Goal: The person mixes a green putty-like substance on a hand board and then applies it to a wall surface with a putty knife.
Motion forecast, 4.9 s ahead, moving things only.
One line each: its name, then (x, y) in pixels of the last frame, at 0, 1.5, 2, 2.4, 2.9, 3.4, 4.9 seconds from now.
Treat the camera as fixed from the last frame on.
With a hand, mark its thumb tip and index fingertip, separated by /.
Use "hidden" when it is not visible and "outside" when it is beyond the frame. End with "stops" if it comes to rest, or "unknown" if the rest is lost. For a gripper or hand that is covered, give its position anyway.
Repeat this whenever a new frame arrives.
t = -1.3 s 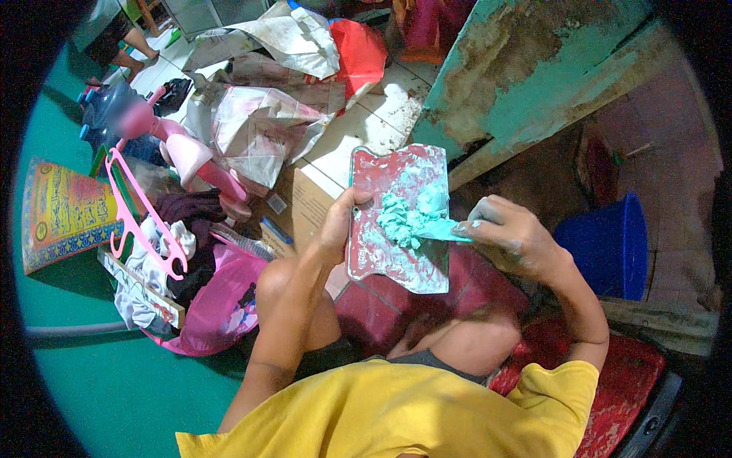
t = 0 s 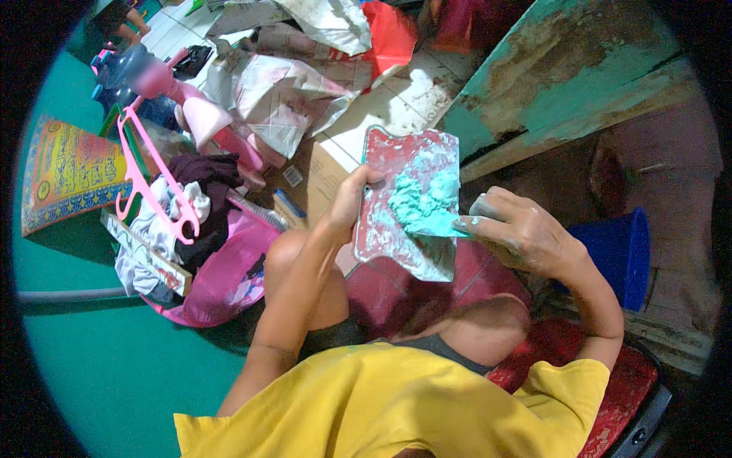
red mixing board with green putty: (408, 203) (419, 195) (418, 191) (406, 182) (409, 191) (392, 208) (419, 189)
putty knife: (444, 227) (500, 175) (486, 198) (500, 210) (477, 206) (538, 203) (465, 222)
left hand: (376, 168)/(394, 178) (375, 166)/(398, 165) (371, 159)/(399, 150) (352, 156)/(378, 144) (349, 164)/(375, 157) (338, 157)/(359, 157) (373, 153)/(396, 158)
right hand: (486, 248)/(465, 230) (519, 178)/(507, 169) (501, 223)/(502, 208) (518, 238)/(516, 223) (507, 202)/(483, 197) (556, 196)/(554, 204) (483, 244)/(470, 219)

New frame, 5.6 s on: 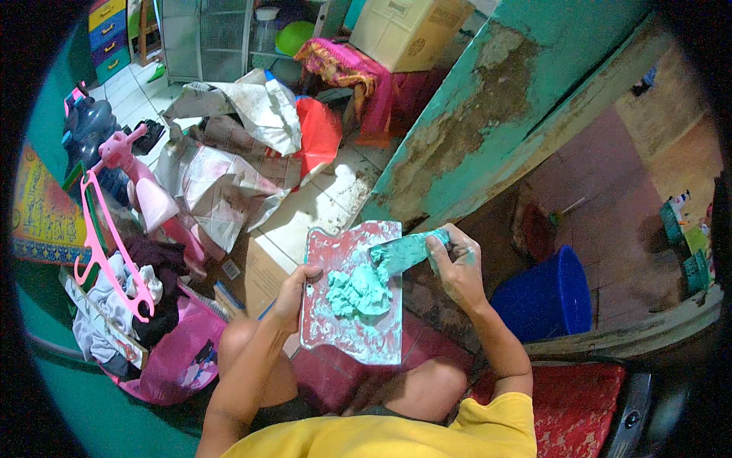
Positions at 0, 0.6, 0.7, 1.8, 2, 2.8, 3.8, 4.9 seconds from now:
red mixing board with green putty: (353, 292) (353, 305) (351, 302) (344, 292) (343, 292) (331, 283) (332, 284) (339, 288)
putty knife: (407, 252) (399, 252) (397, 249) (417, 250) (409, 268) (367, 296) (377, 298) (407, 278)
left hand: (314, 267)/(334, 271) (319, 260)/(341, 266) (318, 259)/(339, 264) (302, 251)/(327, 252) (301, 252)/(327, 254) (292, 258)/(317, 258) stops
right hand: (427, 238)/(427, 249) (414, 240)/(415, 246) (412, 244)/(412, 250) (435, 243)/(428, 238) (432, 277)/(428, 265) (382, 300)/(380, 289) (405, 316)/(393, 300) (421, 278)/(402, 271)

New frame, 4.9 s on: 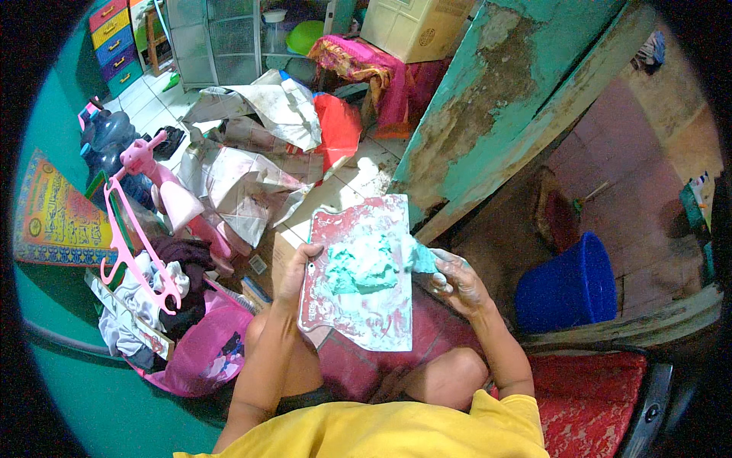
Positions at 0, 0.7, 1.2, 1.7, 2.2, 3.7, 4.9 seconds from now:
putty knife: (426, 261) (615, 157) (614, 50) (660, 50) (613, 38) (582, 69) (565, 61)
right hand: (440, 261)/(421, 255) (621, 204)/(621, 175) (641, 98)/(640, 78) (667, 105)/(671, 93) (634, 87)/(636, 68) (605, 122)/(599, 90) (544, 71)/(556, 54)

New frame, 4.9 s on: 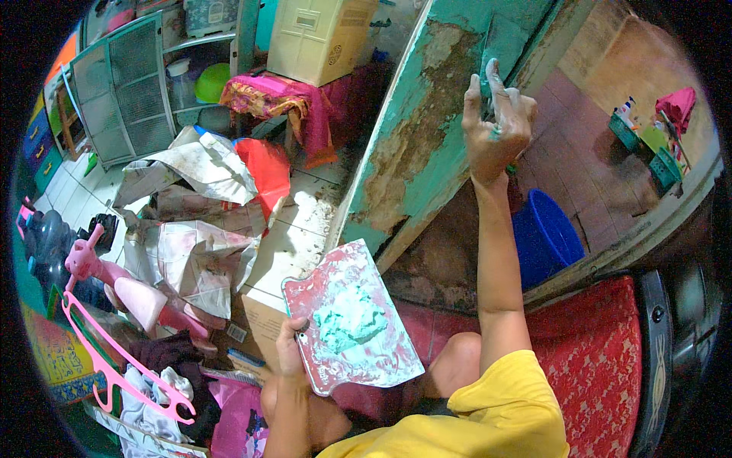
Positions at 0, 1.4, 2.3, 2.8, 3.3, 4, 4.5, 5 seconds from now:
red mixing board with green putty: (350, 319) (350, 320) (355, 326) (349, 330) (364, 352) (362, 339) (352, 314) (365, 235)
putty knife: (498, 66) (498, 132) (421, 308) (451, 277) (429, 276) (420, 321) (416, 314) (529, 92)
left hand: (299, 319)/(315, 306) (298, 320)/(313, 308) (305, 321)/(327, 301) (300, 323)/(312, 308) (323, 328)/(337, 321) (325, 316)/(338, 312) (310, 310)/(322, 297) (308, 246)/(320, 230)
right hand: (475, 81)/(487, 62) (491, 178)/(499, 163) (438, 315)/(443, 313) (472, 267)/(468, 271) (438, 248)/(431, 252) (422, 294)/(416, 300) (448, 297)/(435, 290) (558, 110)/(554, 99)

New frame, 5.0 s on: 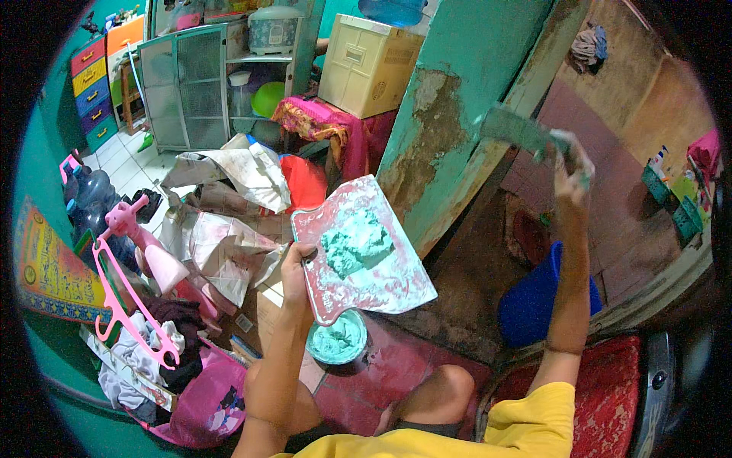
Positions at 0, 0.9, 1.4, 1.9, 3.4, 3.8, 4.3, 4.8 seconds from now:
putty knife: (522, 133) (529, 69) (516, 71) (545, 50) (502, 64) (547, 8) (506, 38) (492, 44)
left hand: (308, 246)/(323, 237) (307, 252)/(321, 244) (311, 254)/(325, 246) (312, 254)/(326, 248) (312, 255)/(325, 250) (313, 255)/(324, 251) stops
right hand: (550, 151)/(547, 140) (557, 81)/(550, 86) (543, 78)/(540, 75) (564, 61)/(561, 59) (522, 38)/(525, 27) outside (520, 11)/(521, 4) (508, 13)/(516, 11)

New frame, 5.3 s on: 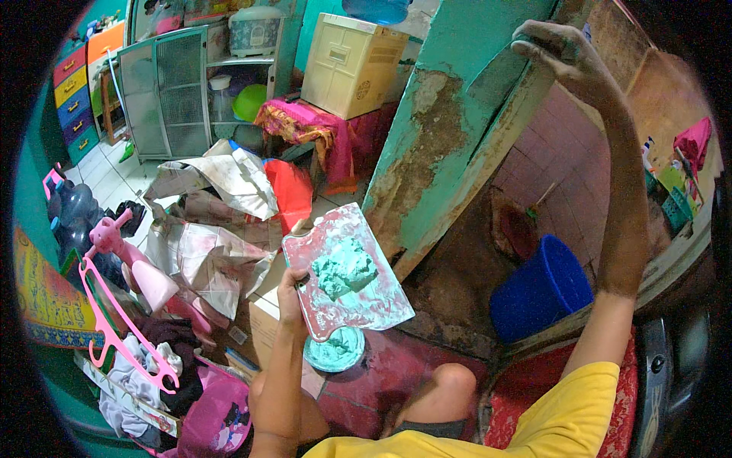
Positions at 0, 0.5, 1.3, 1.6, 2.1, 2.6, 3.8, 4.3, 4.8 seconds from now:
putty knife: (500, 71) (530, 34) (564, 19) (497, 69) (570, 18) (512, 50) (505, 33) (554, 8) (521, 11)
right hand: (524, 49)/(521, 40) (554, 10)/(556, 10) outside (529, 46)/(524, 38) outside (537, 31)/(534, 22) (535, 12)/(537, 10) outside outside

